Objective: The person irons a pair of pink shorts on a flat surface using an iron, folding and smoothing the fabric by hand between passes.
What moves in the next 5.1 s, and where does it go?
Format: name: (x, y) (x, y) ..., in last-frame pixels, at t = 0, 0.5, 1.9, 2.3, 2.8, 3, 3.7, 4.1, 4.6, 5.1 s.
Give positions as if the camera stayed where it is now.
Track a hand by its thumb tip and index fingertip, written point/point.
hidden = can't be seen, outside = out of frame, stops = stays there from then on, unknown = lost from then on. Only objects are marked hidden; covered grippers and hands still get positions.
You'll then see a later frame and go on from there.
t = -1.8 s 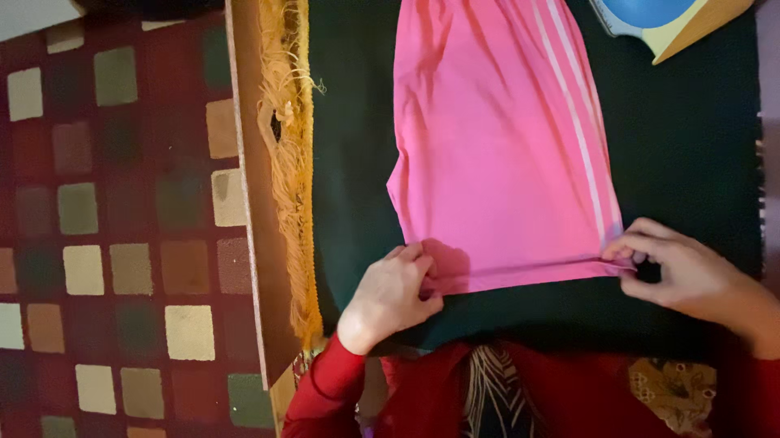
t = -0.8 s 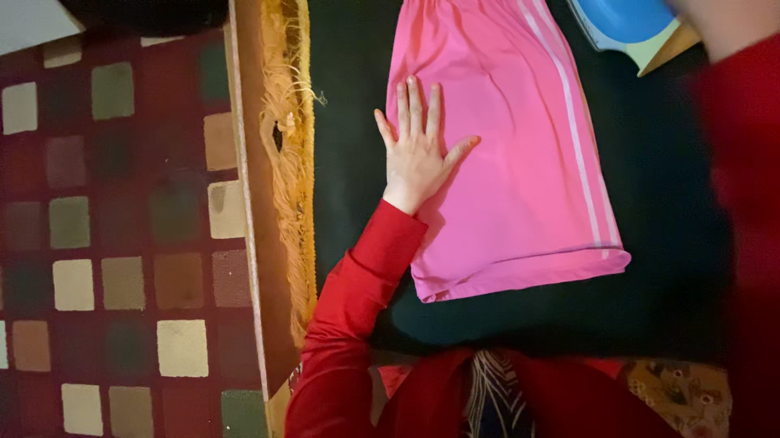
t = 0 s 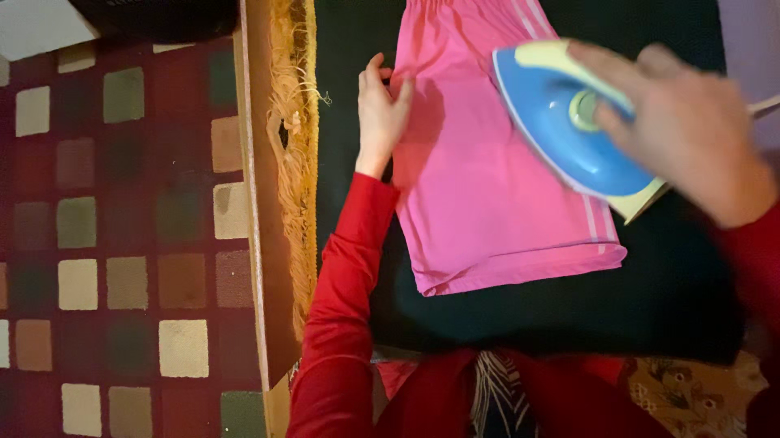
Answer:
blue and cream iron: (583, 122) (539, 79) (514, 94) (521, 146) (495, 64) (499, 78) (489, 99) (483, 87) (510, 160) (489, 76)
left hand: (409, 76)/(378, 50) (403, 38)/(404, 51) (389, 30)/(397, 43) (379, 30)/(390, 36) (387, 32)/(396, 35) stops
right hand: (604, 108)/(586, 56) (549, 54)/outside (506, 63)/(498, 18) (519, 138)/(498, 87) (491, 28)/outside (492, 47)/(482, 2) (487, 78)/(477, 35) (471, 59)/(463, 15) (507, 161)/(480, 114) (478, 46)/outside

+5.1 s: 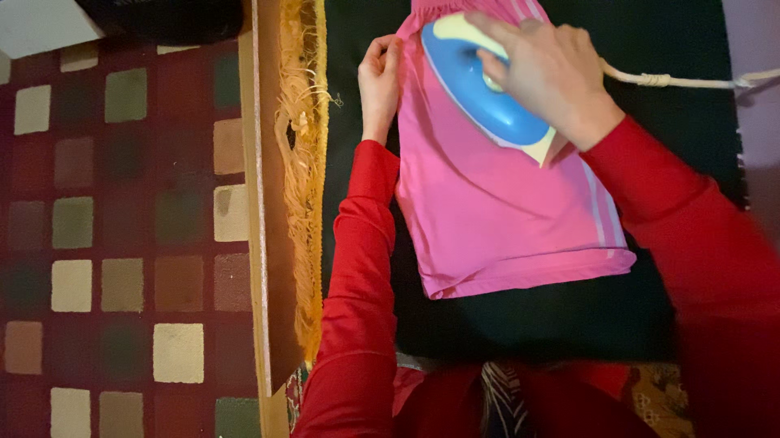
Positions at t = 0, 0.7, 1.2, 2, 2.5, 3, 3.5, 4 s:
blue and cream iron: (494, 85) (524, 155) (538, 86) (556, 108) (551, 82) (584, 152) (544, 81) (552, 155)
right hand: (482, 57)/(474, 12) (524, 141)/(509, 95) (531, 48)/(538, 1) (554, 71)/(561, 23) (547, 47)/(554, 3) (586, 125)/(597, 73) (538, 41)/outside (546, 134)/(544, 84)

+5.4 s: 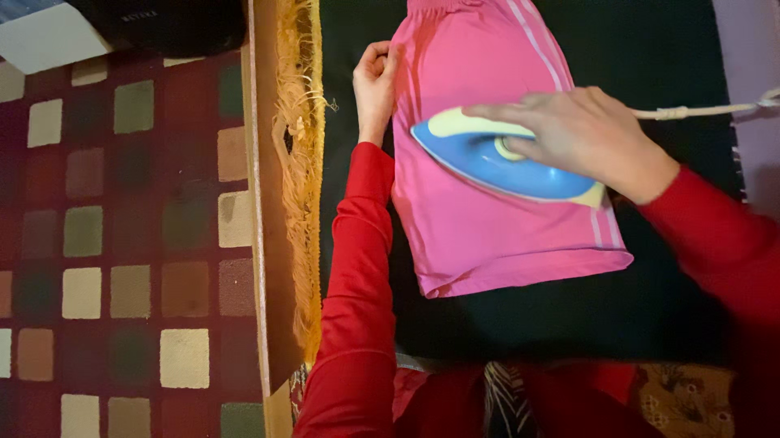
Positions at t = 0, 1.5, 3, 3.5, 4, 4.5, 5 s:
blue and cream iron: (506, 155) (532, 187) (517, 159) (561, 242) (557, 253) (558, 273) (545, 271)
left hand: (397, 48)/(398, 50) (395, 45)/(397, 48) (389, 60)/(389, 76) (389, 65)/(387, 78) (395, 73)/(395, 88) stops
right hand: (503, 150)/(476, 107) (553, 202)/(515, 174) (530, 168)/(497, 131) (607, 283)/(537, 248) (587, 279)/(526, 250) (582, 310)/(515, 286) (569, 298)/(504, 279)

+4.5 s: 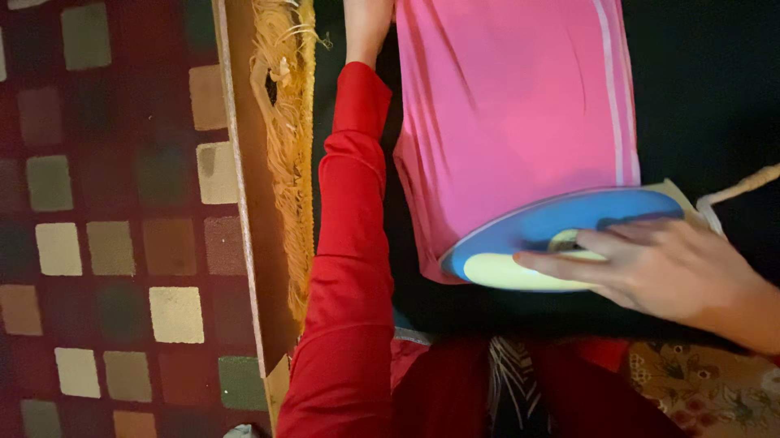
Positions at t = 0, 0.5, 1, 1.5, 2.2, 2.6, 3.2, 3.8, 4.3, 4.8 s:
blue and cream iron: (564, 241) (552, 241) (561, 240) (576, 241) (586, 182) (612, 66) (605, 9) (566, 24) (546, 50) (517, 41)
left hand: outside/(390, 3) outside/(390, 2) outside outside outside outside outside outside stops
right hand: (585, 279)/(517, 254) (575, 268)/(507, 250) (583, 269)/(512, 254) (570, 307)/(516, 252) (605, 210)/(579, 154) (615, 44)/outside outside outside (536, 20)/outside (508, 21)/outside

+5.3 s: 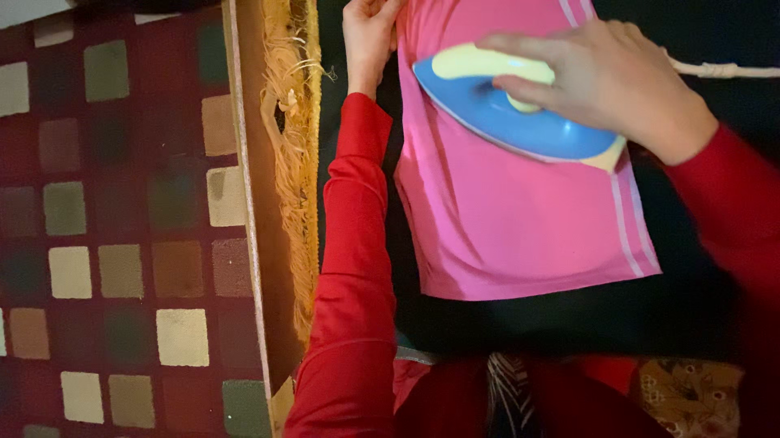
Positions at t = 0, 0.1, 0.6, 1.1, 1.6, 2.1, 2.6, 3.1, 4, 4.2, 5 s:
pink shorts with white stripes: (513, 135) (513, 135) (513, 135) (513, 135) (513, 135) (513, 135) (513, 135) (513, 135) (486, 44) (534, 3) (499, 155)
blue and cream iron: (519, 101) (526, 123) (546, 183) (556, 246) (568, 231) (583, 84) (658, 24) (686, 23) (715, 34) stops
left hand: outside/(401, 5) outside/(399, 10) outside/(394, 17) outside/(394, 19) outside/(403, 5) outside outside (413, 7)/(403, 3) unknown
right hand: (505, 90)/(496, 39) (517, 118)/(505, 66) (545, 214)/(503, 169) (554, 293)/(491, 256) (570, 279)/(520, 243) (576, 85)/(562, 28) (649, 8)/outside outside/(707, 7) (608, 11)/outside (646, 12)/outside (583, 206)/(574, 181)

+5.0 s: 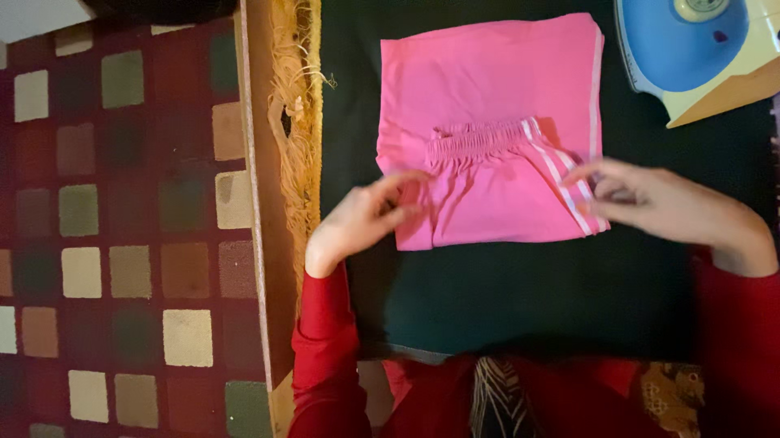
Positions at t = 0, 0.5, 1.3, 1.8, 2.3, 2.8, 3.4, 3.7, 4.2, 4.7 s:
pink shorts with white stripes: (491, 152) (502, 136) (492, 100) (483, 136) stops
blue and cream iron: (695, 39) (695, 39) (695, 39) (683, 31) (665, 48) (580, 79) (564, 107) (554, 84) (549, 105) (528, 66)
left hand: (407, 214)/(424, 183) (421, 96)/(383, 27) (470, 205)/(479, 132) (465, 266)/(492, 218) (399, 19)/(379, 21) outside/(382, 15) outside/(386, 8) outside/(385, 15) outside/(385, 10) outside/(387, 2)
right hand: (578, 206)/(569, 184) (553, 89)/(546, 34) (571, 171)/(550, 137) (680, 26)/(695, 3) (692, 19)/(697, 10) (590, 59)/outside (580, 103)/(582, 27) (559, 72)/outside (564, 94)/(556, 27) (539, 49)/outside

